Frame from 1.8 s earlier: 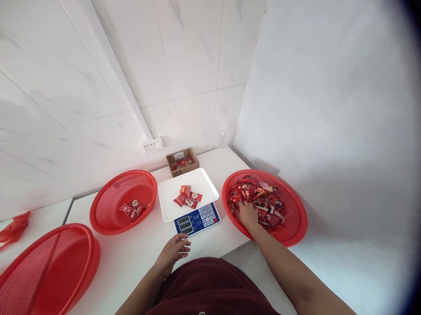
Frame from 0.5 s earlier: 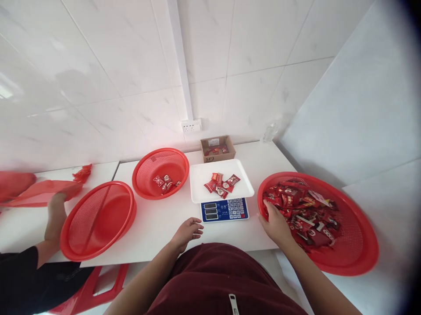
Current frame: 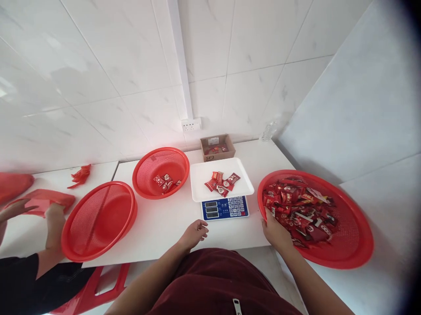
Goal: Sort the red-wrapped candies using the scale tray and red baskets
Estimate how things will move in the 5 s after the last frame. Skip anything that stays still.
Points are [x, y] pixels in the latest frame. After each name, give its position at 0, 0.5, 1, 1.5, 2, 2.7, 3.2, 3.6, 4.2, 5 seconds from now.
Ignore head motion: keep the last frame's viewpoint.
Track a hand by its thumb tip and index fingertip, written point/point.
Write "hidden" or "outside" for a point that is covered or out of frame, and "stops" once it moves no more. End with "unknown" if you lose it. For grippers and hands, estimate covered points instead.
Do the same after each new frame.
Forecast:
small red basket: [160, 173] [160, 173] [159, 174] [91, 196] [147, 171] [157, 173] stops
medium red basket: [99, 220] [99, 220] [99, 220] [150, 208] [92, 229] stops
small pile of red candies: [166, 183] [166, 183] [162, 183] [116, 213] [116, 213] [116, 213] [116, 213] [116, 213] hidden hidden
red candy packet: [210, 185] [210, 185] [210, 185] [210, 185] [210, 185] [210, 185] [213, 183] [173, 172] [154, 183] [154, 183]
red candy with white oval: [222, 191] [222, 191] [222, 191] [222, 191] [222, 191] [222, 191] [222, 191] [222, 191] [211, 188] [173, 178]
left hand: [208, 229]/[207, 226] [179, 214]/[178, 205] [146, 190]/[127, 188] [127, 196]/[124, 183] [130, 199]/[145, 191] [172, 198]/[176, 190] [213, 185]/[215, 179] [179, 176]/[182, 173] [214, 192]/[211, 187] [176, 176]/[179, 177]
right hand: [265, 219]/[265, 209] [275, 230]/[272, 217] [272, 228]/[272, 218] [273, 227]/[272, 216] [272, 227]/[271, 216] [270, 223]/[269, 219] [264, 215]/[265, 215] [264, 214]/[266, 206] [222, 192]/[218, 188] [222, 187]/[217, 179]

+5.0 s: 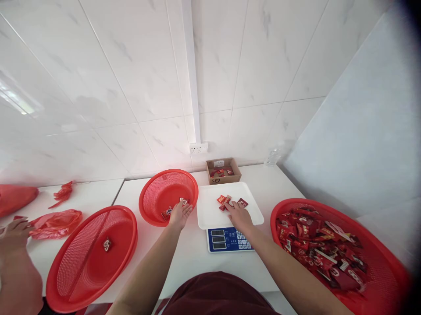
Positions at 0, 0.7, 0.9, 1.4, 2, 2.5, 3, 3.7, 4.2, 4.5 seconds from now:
dark red candy packet: [242, 203] [242, 203] [241, 203] [213, 193] [175, 188] stops
small orange-red candy: [221, 199] [221, 199] [221, 199] [221, 199] [225, 203] [183, 202] hidden hidden hidden hidden
left hand: [184, 199]/[186, 200] [200, 203]/[201, 204] [183, 200]/[187, 199] [189, 218]/[191, 217] [187, 224]/[188, 223] [185, 219]/[186, 218] [165, 213]/[164, 211] [195, 233]/[192, 227] [207, 238]/[204, 233] [208, 239]/[205, 233]
right hand: [230, 214]/[224, 204] [223, 210]/[219, 204] [236, 211]/[233, 201] [223, 188]/[221, 181] [225, 209]/[222, 206] [199, 191]/[201, 184] [294, 240]/[295, 232] [289, 253]/[286, 247] [280, 245]/[279, 244] [282, 242]/[283, 241]

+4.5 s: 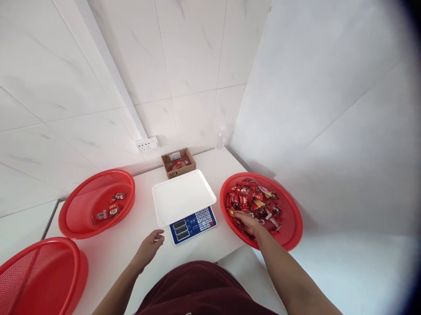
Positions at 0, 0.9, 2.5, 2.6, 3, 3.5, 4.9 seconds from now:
red and gold candy: [232, 212] [188, 191] [175, 208] stops
red packet with gold lettering: hidden hidden hidden hidden hidden [230, 199] [175, 199]
left hand: [166, 238]/[165, 233] [154, 249]/[154, 244] [175, 234]/[175, 224] [174, 234]/[175, 225] [173, 234]/[175, 226] [172, 238]/[174, 230] [160, 245]/[162, 237]
right hand: [231, 215]/[232, 213] [184, 197]/[185, 195] [224, 204]/[224, 204] [223, 203]/[222, 205] unknown

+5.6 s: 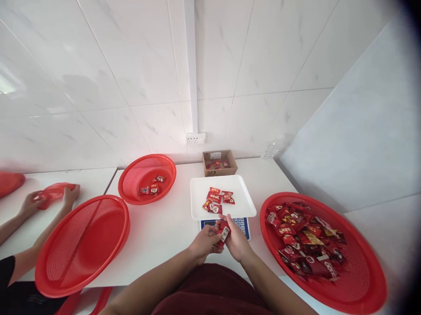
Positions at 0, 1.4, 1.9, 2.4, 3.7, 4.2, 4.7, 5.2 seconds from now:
small red basket: [147, 179] [147, 179] [145, 184] [103, 192] [69, 227] stops
medium red basket: [84, 245] [84, 245] [110, 261] [141, 244] [147, 221] [147, 221] [147, 221] [152, 225]
red and gold candy: [206, 205] [206, 205] [206, 205] [206, 205] [206, 205] [206, 205] [203, 200] [147, 223]
red candy with white label: [225, 234] [228, 207] [228, 207] [228, 207] [228, 207] [226, 209] [227, 208] [160, 221]
dark red candy with white oval: [214, 208] [214, 208] [214, 208] [214, 208] [205, 211] [169, 197] [162, 200] [162, 200]
left hand: [226, 232]/[219, 232] [125, 220]/[135, 200] [128, 216]/[134, 209] [126, 206]/[121, 200] [210, 213]/[208, 211] [194, 206]/[192, 199] [202, 202]/[206, 199] [189, 241]/[187, 225]
right hand: [227, 213]/[221, 216] [229, 215]/[232, 203] [238, 223]/[238, 217] [238, 223]/[236, 217] [212, 211]/[207, 211] [232, 212]/[225, 204] [233, 211]/[227, 207] [210, 206]/[206, 198]

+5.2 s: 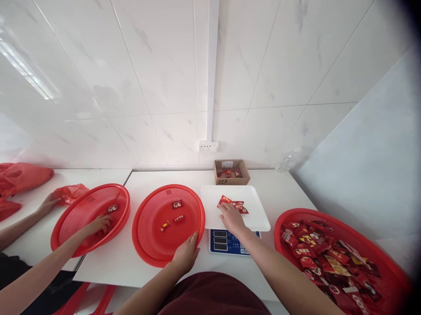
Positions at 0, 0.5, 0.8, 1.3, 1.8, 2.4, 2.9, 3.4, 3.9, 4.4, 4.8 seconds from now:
medium red basket: [168, 225] [167, 223] [167, 223] [167, 223] [169, 220] [169, 215] [165, 196] stops
small orange-red candy: hidden hidden [226, 199] [224, 203] [162, 214] stops
red packet with gold lettering: [224, 202] [226, 203] [192, 209] [176, 210] stops
red patterned candy packet: [240, 207] [240, 207] [240, 207] [240, 207] [237, 207] [216, 208] [159, 202] stops
left hand: [198, 249]/[196, 232] [197, 248]/[196, 232] [197, 248]/[197, 231] [196, 248]/[196, 231] [195, 246]/[196, 231] [193, 240]/[194, 226] [190, 216]/[191, 203] [213, 244]/[216, 228] [229, 243]/[231, 230] [238, 248]/[240, 237] [241, 254]/[243, 243]
right hand: [221, 215]/[217, 206] [231, 209]/[225, 203] [208, 208]/[204, 197] [223, 206]/[218, 205] [238, 212]/[235, 203] [210, 208]/[209, 197] [296, 252]/[294, 242] [283, 250]/[281, 245] [293, 254]/[294, 240] [293, 271]/[286, 248] [297, 275]/[290, 251]

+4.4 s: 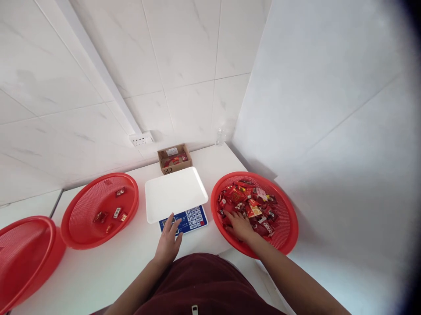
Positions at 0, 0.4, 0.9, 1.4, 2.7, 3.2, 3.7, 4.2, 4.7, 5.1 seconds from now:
red packet with pale lettering: hidden hidden hidden hidden [175, 204] [168, 190] stops
red packet with white lettering: hidden hidden hidden hidden [159, 217] [155, 222] [173, 198] stops
dark red packet with white lettering: hidden hidden hidden hidden [163, 226] [160, 231] [162, 231] [169, 210] [170, 204] [170, 204]
small red and white candy: hidden hidden hidden hidden [139, 223] [136, 227] [138, 228] [135, 228] [150, 238] [174, 190]
left hand: [179, 231]/[181, 220] [181, 235]/[184, 224] [179, 239]/[182, 228] [169, 243]/[176, 234] [154, 219]/[157, 217] [151, 224]/[153, 223] [152, 226]/[152, 222] [150, 225]/[148, 222] [159, 238]/[159, 234] [148, 238]/[150, 236]

